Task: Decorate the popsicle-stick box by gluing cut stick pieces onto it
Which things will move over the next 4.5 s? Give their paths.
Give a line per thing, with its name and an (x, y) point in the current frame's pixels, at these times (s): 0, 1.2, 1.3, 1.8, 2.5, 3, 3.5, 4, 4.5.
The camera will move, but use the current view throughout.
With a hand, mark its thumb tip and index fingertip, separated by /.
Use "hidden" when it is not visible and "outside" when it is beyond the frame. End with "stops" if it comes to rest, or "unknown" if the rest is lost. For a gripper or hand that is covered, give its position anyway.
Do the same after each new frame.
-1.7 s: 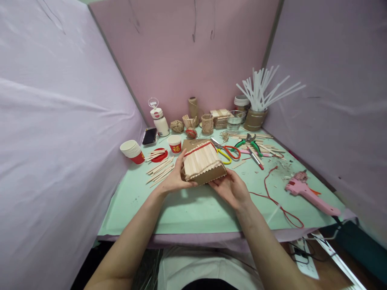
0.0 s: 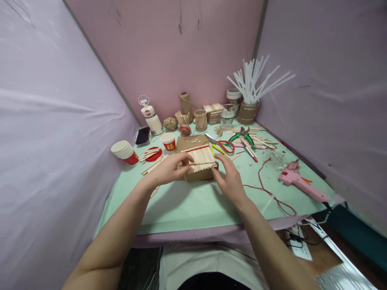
popsicle-stick box with red trim: (200, 162) (191, 164) stops
piece of jute twine: (203, 164) (198, 168) (198, 168) (198, 169) (194, 170) (194, 170) (198, 169) stops
left hand: (190, 167)/(193, 163) (181, 172)/(183, 172) (181, 172)/(183, 172) (185, 170)/(184, 172) (185, 171)/(182, 172) (183, 172)/(182, 172) (184, 171)/(183, 169) (183, 171)/(182, 167) (184, 170)/(181, 167)
right hand: (215, 168)/(213, 154) (216, 169)/(211, 162) (217, 169)/(212, 163) (217, 169)/(213, 162) (203, 166)/(203, 169) (207, 167)/(205, 167) (214, 167)/(212, 166) (213, 167)/(214, 169) (215, 168)/(214, 171)

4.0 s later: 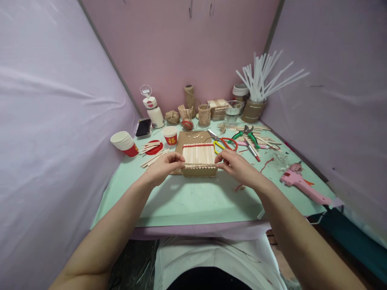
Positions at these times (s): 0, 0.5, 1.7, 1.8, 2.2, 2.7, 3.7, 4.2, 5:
piece of jute twine: (200, 164) (200, 164) (198, 167) (198, 167) (185, 166) stops
left hand: (185, 165)/(184, 162) (186, 165)/(184, 162) (183, 168)/(181, 165) (183, 168)/(181, 164) (184, 167)/(180, 163) (184, 168)/(180, 163) (171, 148)/(168, 146) (176, 161)/(181, 155) (181, 166)/(184, 167)
right hand: (216, 163)/(217, 165) (218, 164)/(217, 167) (220, 167)/(218, 168) (217, 167)/(216, 167) (188, 167)/(188, 168) (187, 166)/(188, 168) (189, 165)/(187, 168) (187, 165)/(186, 167) (186, 167)/(187, 169)

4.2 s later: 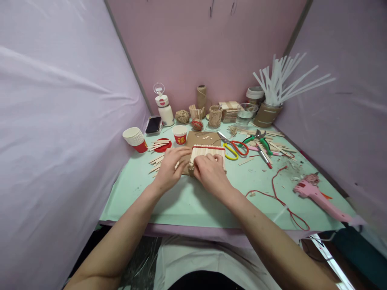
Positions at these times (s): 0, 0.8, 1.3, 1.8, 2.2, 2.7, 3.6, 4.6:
piece of jute twine: (192, 167) (194, 166) (194, 167) (194, 167) (203, 169) (203, 171) (199, 168) (198, 169)
scissors with red and yellow handles: (232, 146) (232, 146) (232, 146) (232, 146) (232, 146) (229, 144) (243, 206) (208, 207)
left hand: (187, 160)/(192, 155) (191, 165)/(193, 167) (191, 165)/(193, 168) (191, 164)/(192, 167) (190, 164)/(191, 167) (189, 164)/(191, 168) (187, 164)/(188, 166) (188, 169)/(189, 169)
right hand: (197, 165)/(195, 168) (196, 168)/(196, 170) (197, 168)/(197, 171) (198, 168)/(198, 170) (242, 149)/(241, 148) (229, 150)/(232, 145) (242, 200)/(231, 216) (203, 195)/(200, 213)

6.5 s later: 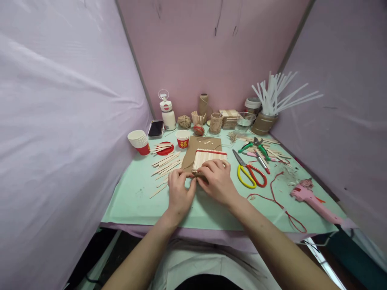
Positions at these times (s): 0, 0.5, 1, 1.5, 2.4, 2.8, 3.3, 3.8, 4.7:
piece of jute twine: (195, 174) (199, 172) (202, 171) (202, 172) (202, 170) (202, 173) (201, 174) (206, 173) (211, 171)
left hand: (193, 178)/(193, 176) (197, 173)/(198, 173) (200, 171)/(201, 173) (201, 172)/(201, 176) (198, 167)/(198, 172) (201, 172)/(198, 177) (198, 174)/(197, 178) (203, 173)/(204, 175) (199, 170)/(196, 170)
right hand: (198, 175)/(198, 173) (203, 171)/(204, 174) (206, 170)/(206, 173) (206, 171)/(206, 174) (205, 172)/(204, 175) (206, 172)/(205, 175) (208, 172)/(206, 175) (207, 173)/(207, 173) (227, 176)/(224, 175)

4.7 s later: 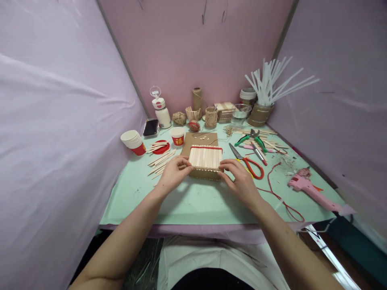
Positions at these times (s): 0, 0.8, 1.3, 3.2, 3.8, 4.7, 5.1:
piece of jute twine: (206, 168) (205, 168) (205, 168) (216, 160) hidden hidden hidden
pink hot glue gun: (309, 189) (309, 189) (309, 189) (282, 189) (247, 182) stops
left hand: (193, 167)/(191, 168) (193, 167)/(190, 167) (192, 168)/(189, 167) (202, 155)/(204, 157) (208, 147)/(209, 155) (203, 146)/(207, 154) (200, 144)/(208, 151)
right hand: (222, 171)/(218, 170) (223, 173)/(217, 172) (223, 173)/(217, 172) (284, 194)/(270, 200) (249, 190)/(243, 190) (248, 187)/(249, 195) (247, 187)/(249, 196)

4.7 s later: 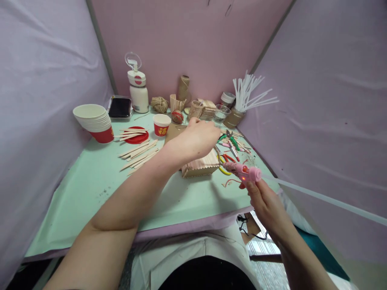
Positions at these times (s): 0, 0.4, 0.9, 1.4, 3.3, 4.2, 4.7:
piece of jute twine: hidden hidden hidden hidden (214, 156) (208, 163) (207, 163)
pink hot glue gun: (245, 173) (245, 174) (245, 174) (243, 173) hidden (265, 178) (265, 178)
left hand: (206, 139)/(211, 148) (203, 137)/(208, 145) (202, 137)/(207, 144) (202, 137)/(207, 144) (202, 146)/(200, 152) (194, 160)/(194, 163) (192, 165)/(194, 165)

